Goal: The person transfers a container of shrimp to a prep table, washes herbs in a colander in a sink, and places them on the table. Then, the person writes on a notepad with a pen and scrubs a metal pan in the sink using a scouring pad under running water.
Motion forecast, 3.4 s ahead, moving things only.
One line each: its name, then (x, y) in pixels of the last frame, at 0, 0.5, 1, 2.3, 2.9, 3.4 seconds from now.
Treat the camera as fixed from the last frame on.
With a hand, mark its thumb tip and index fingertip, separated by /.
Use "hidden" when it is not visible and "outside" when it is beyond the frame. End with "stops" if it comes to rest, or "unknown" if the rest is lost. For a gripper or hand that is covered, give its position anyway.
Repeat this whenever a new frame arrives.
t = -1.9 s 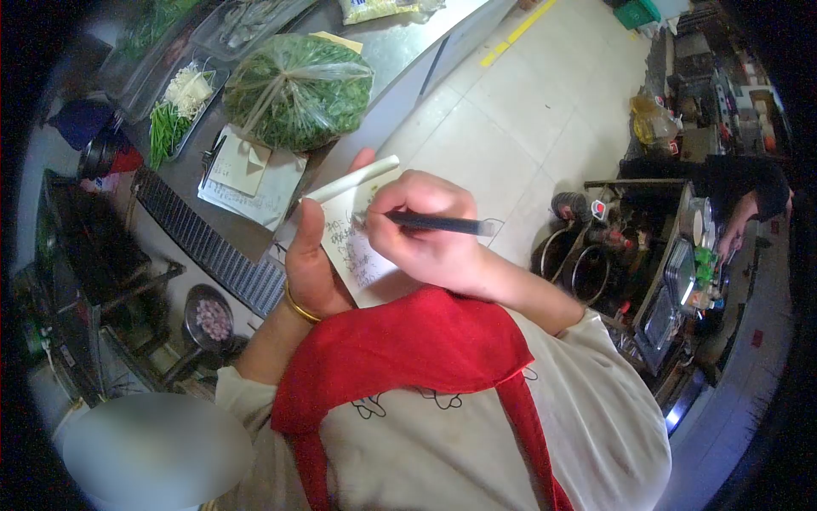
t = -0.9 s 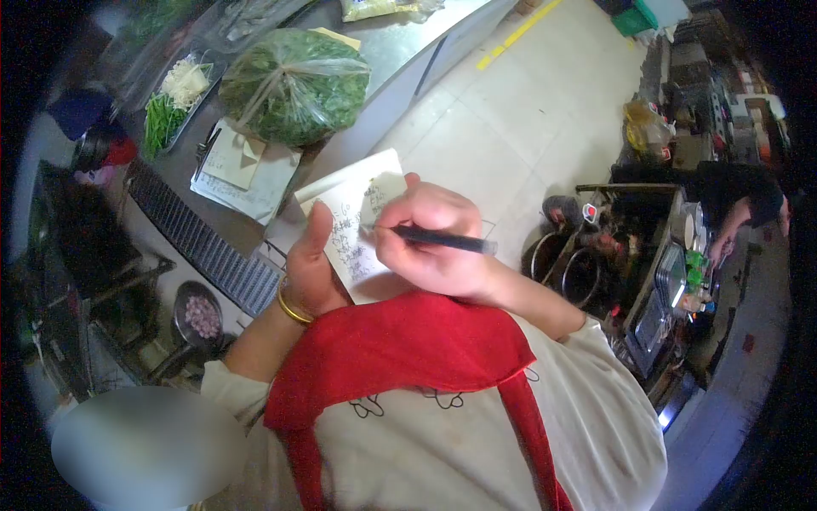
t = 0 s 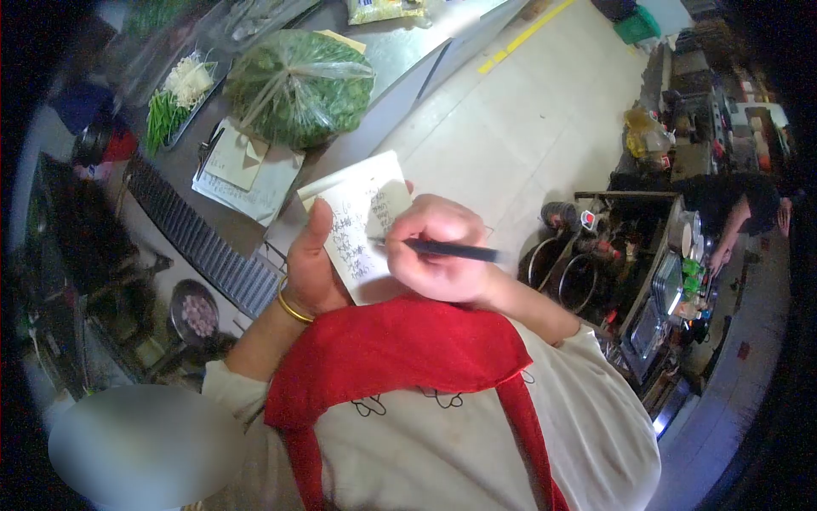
small paper notepad: (354, 201) (351, 188) (417, 172) (218, 306) (135, 417) (136, 402)
black pen: (442, 249) (441, 230) (526, 210) (393, 170) hidden hidden
right hand: (393, 242)/(404, 243) (406, 235)/(416, 242) (490, 206)/(490, 217) (336, 183)/(345, 183) unknown

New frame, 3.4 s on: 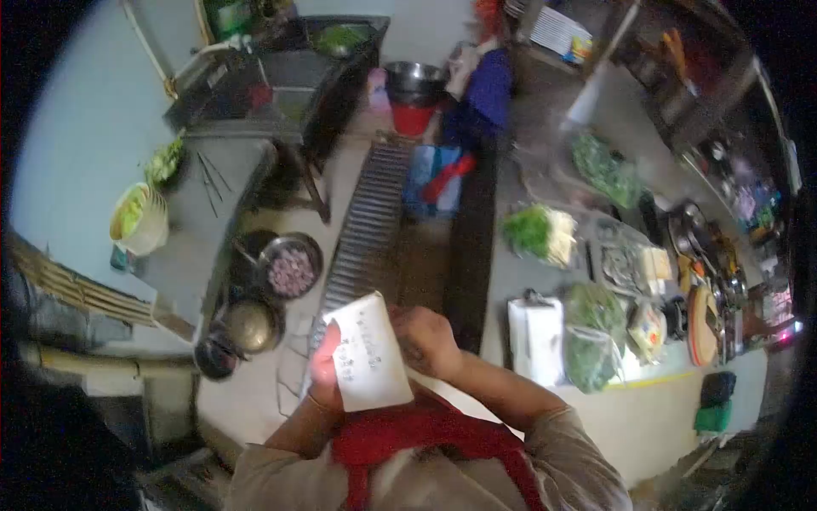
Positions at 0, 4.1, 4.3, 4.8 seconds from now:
small paper notepad: (368, 353) (302, 28) (327, 31) (438, 108)
two-handled steel pan: hidden outside outside (260, 115)
left hand: (330, 324)/(376, 310) (307, 29)/(293, 44) (324, 38)/(306, 44) (466, 149)/(435, 168)
right hand: (400, 342)/(398, 330) outside outside (275, 85)/(273, 78)

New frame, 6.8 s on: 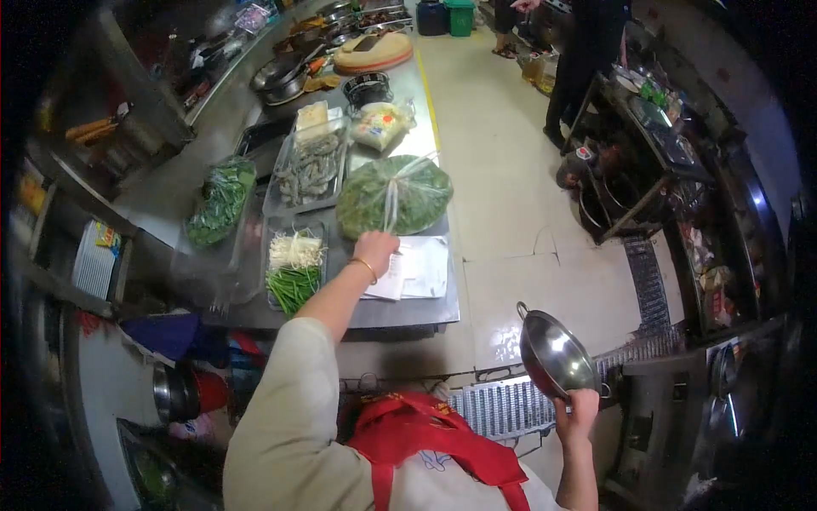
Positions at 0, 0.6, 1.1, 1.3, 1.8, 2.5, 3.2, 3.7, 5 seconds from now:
small paper notepad: (387, 275) (336, 274) hidden hidden hidden hidden hidden hidden hidden
two-handled steel pan: (558, 355) (334, 152) (191, 425) (200, 492) outside outside outside outside outside
metal colander of green herbs: (156, 478) (156, 478) (156, 478) (156, 478) (156, 478) (183, 498) outside outside outside
left hand: (390, 249)/(393, 250) (319, 268)/(321, 259) (213, 481)/(210, 469) outside outside outside outside outside outside
right hand: (559, 401)/(568, 397) (381, 225)/(380, 218) (216, 418)/(214, 423) (184, 464)/(182, 472) outside (161, 471)/(163, 472) outside outside (154, 508)/outside

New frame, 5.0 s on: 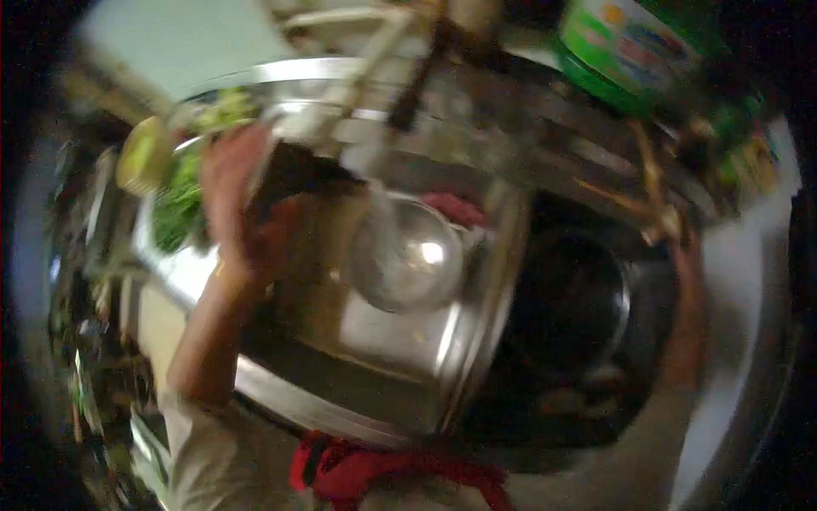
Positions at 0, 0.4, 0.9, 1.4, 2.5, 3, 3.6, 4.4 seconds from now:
two-handled steel pan: (405, 253) (405, 253) (405, 253) (405, 253) (405, 253) (405, 253) (394, 261) (391, 276)
steel wool scouring pad: hidden hidden (456, 295) (538, 271) hidden (393, 222) (359, 246) (384, 276)
left hand: (308, 190)/(280, 136) (363, 180)/(360, 135) (346, 155)/(345, 130) (368, 118)/(395, 51) unknown
right hand: (675, 248)/(683, 233) (657, 266)/(668, 253) (462, 316)/(477, 281) (571, 300)/(554, 259) unknown

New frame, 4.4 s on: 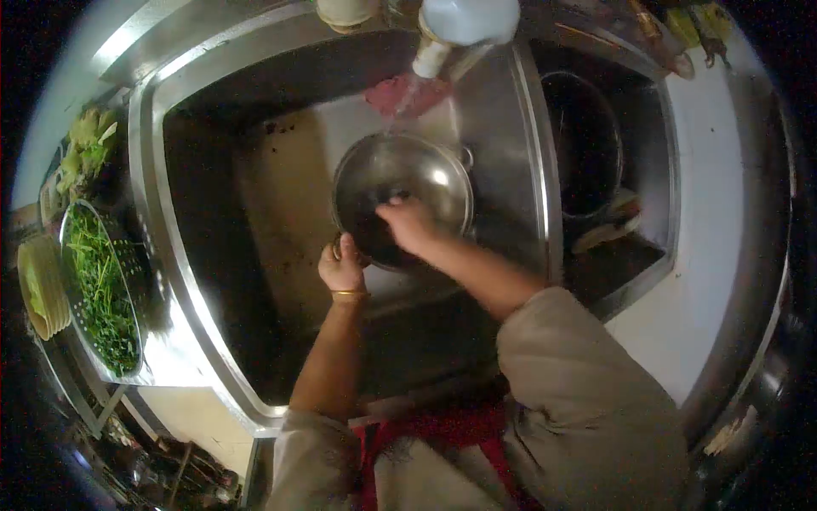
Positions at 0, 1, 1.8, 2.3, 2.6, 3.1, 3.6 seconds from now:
two-handled steel pan: (401, 198) (401, 230) (379, 195) (380, 159) (412, 138) (424, 199) (381, 229)
steel wool scouring pad: (389, 203) (445, 141) (329, 179) (439, 133) (397, 120) (432, 102) (429, 194)
left hand: (349, 233)/(353, 248) (337, 251)/(334, 247) (297, 197)/(311, 190) (327, 161)/(333, 158) (358, 138)/(364, 136) (381, 172)/(386, 185) (310, 222)/(320, 216)
right hand: (397, 209)/(393, 202) (435, 173)/(439, 139) (361, 198)/(348, 178) (432, 148)/(431, 130) (422, 149)/(425, 119) (418, 145)/(413, 132) (439, 194)/(434, 188)

